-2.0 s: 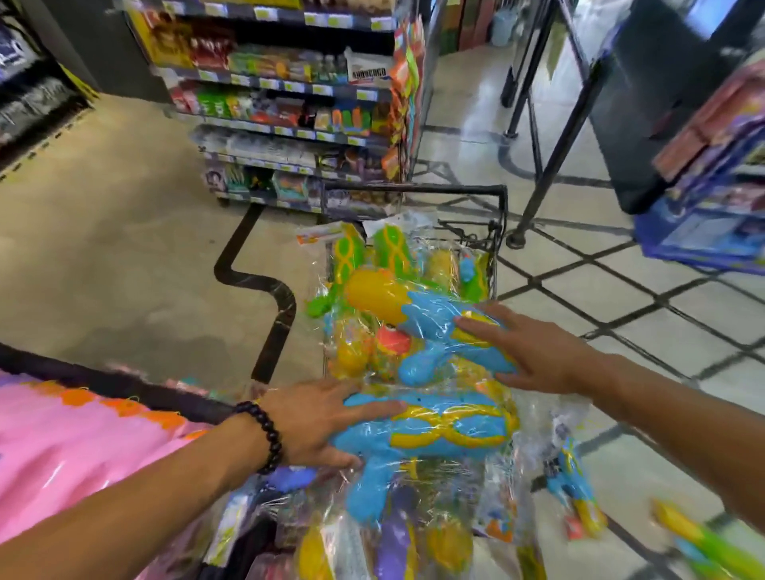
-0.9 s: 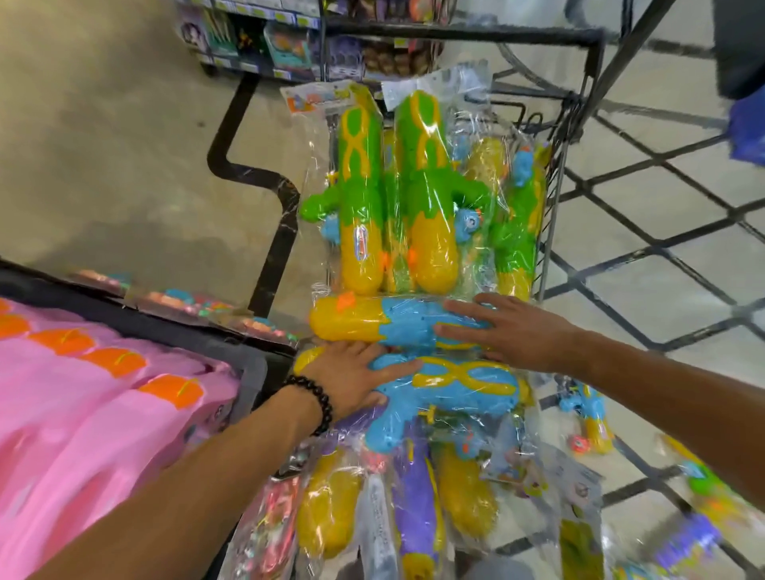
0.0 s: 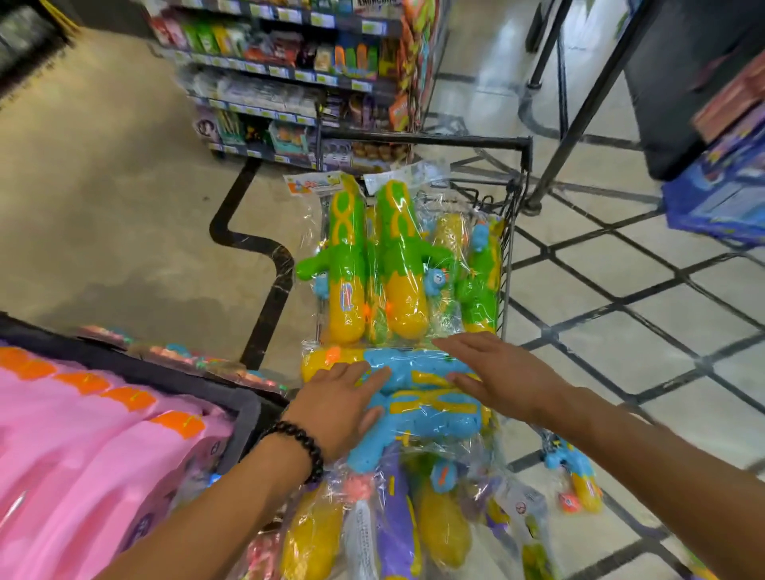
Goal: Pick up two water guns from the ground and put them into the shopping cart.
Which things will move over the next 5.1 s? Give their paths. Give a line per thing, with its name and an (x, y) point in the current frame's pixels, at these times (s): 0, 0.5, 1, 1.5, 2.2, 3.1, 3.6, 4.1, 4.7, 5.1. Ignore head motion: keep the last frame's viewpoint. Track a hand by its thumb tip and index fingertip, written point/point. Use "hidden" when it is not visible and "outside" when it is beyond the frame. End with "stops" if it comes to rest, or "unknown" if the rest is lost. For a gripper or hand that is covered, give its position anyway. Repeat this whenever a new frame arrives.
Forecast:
left hand: (380, 404)/(386, 365) (389, 428)/(385, 378) (389, 548)/(392, 441) outside unknown
right hand: (450, 374)/(435, 339) (484, 390)/(466, 344) (525, 483)/(513, 408) outside unknown

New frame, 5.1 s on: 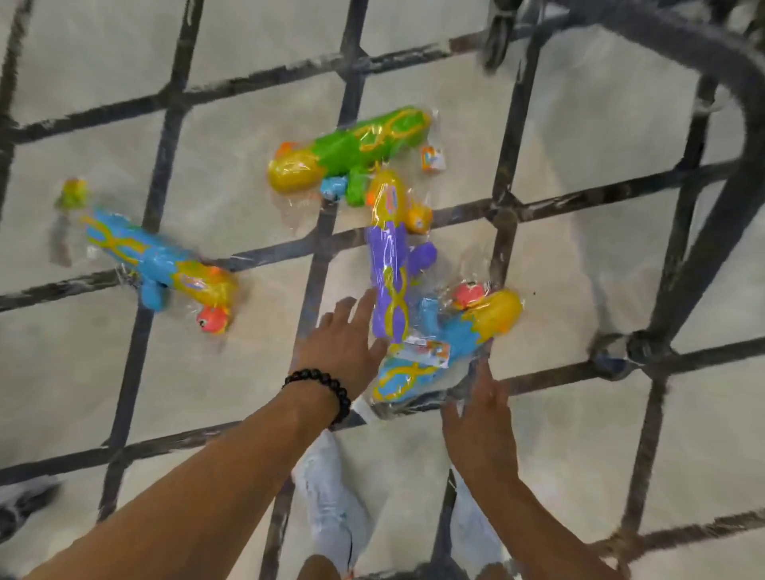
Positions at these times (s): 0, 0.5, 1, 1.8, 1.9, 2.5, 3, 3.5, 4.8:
left hand: (385, 331)/(370, 284) (409, 305)/(370, 264) (400, 313)/(366, 268) unknown
right hand: (448, 399)/(488, 350) (416, 341)/(481, 333) (419, 346)/(473, 317) unknown

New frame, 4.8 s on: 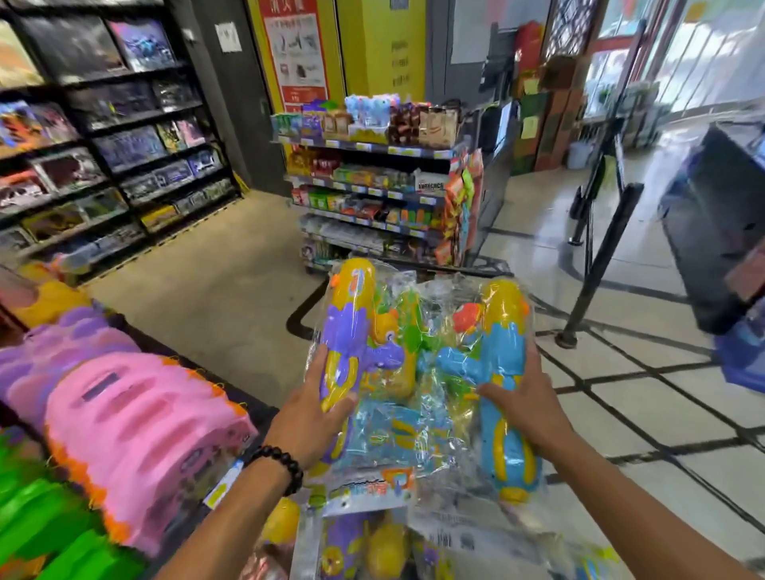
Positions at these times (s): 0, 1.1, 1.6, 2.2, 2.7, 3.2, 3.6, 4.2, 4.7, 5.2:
purple and yellow water gun: (344, 347) (375, 325) stops
blue and yellow water gun: (506, 377) (468, 355) (476, 364) stops
left hand: (354, 393)/(326, 338) (379, 337)/(362, 311) (383, 345)/(364, 312) (382, 339)/(365, 312) (376, 340)/(372, 317) (362, 353)/(366, 336) (349, 422)/(355, 398) outside/(318, 549) outside outside
right hand: (479, 387)/(522, 329) (448, 348)/(468, 320) (459, 358)/(479, 336) (454, 356)/(477, 338) (415, 356)/(424, 331) (388, 363)/(393, 340) (427, 429)/(428, 400) outside/(470, 549) outside unknown

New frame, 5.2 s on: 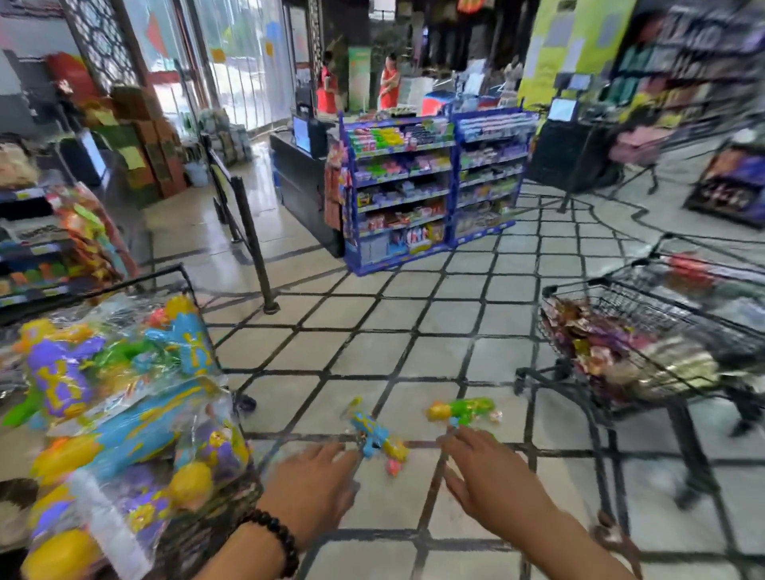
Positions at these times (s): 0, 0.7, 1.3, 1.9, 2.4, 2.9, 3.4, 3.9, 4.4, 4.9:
blue and yellow water gun: (375, 434) (375, 434) (375, 434) (375, 434) (375, 434) (375, 434) (375, 430) (392, 402) (378, 322) (358, 249)
green and yellow water gun: (461, 410) (461, 410) (461, 410) (461, 410) (461, 410) (461, 410) (460, 410) (448, 389) (423, 312) (410, 238)
left hand: (351, 496)/(350, 475) (496, 422)/(484, 410) (460, 328)/(453, 323) (442, 320)/(432, 315) (422, 384)/(412, 380) (407, 429)/(394, 423) (404, 441)/(385, 426) (412, 417)/(396, 401) (398, 339)/(383, 321) (382, 260)/(365, 246)
right hand: (445, 471)/(437, 443) (592, 409)/(578, 390) (517, 319)/(510, 312) (499, 303)/(490, 295) (482, 362)/(474, 355) (471, 409)/(457, 398) (463, 415)/(449, 402) (446, 394)/(440, 373) (419, 313)/(418, 291) (404, 238)/(403, 211)

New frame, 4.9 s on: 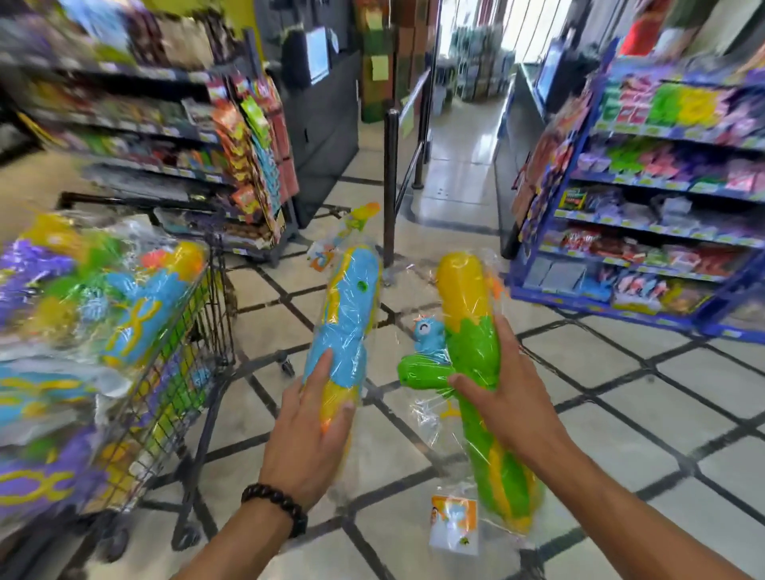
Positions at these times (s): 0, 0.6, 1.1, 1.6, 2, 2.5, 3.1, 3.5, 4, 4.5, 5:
blue and yellow water gun: (344, 335) (151, 401) outside outside outside outside outside outside outside (9, 301) outside
green and yellow water gun: (480, 377) (442, 408) (132, 456) outside outside outside outside (37, 277) (63, 289) (73, 291) (34, 284)
left hand: (348, 400)/(328, 350) (153, 541)/(72, 453) outside outside outside outside outside outside outside (5, 374)/(1, 329) outside
right hand: (449, 376)/(498, 310) (382, 427)/(443, 274) (13, 492)/(131, 287) outside outside outside outside/(25, 215) (11, 270)/(73, 236) (53, 288)/(91, 254) (59, 297)/(103, 267) (7, 305)/(45, 274)

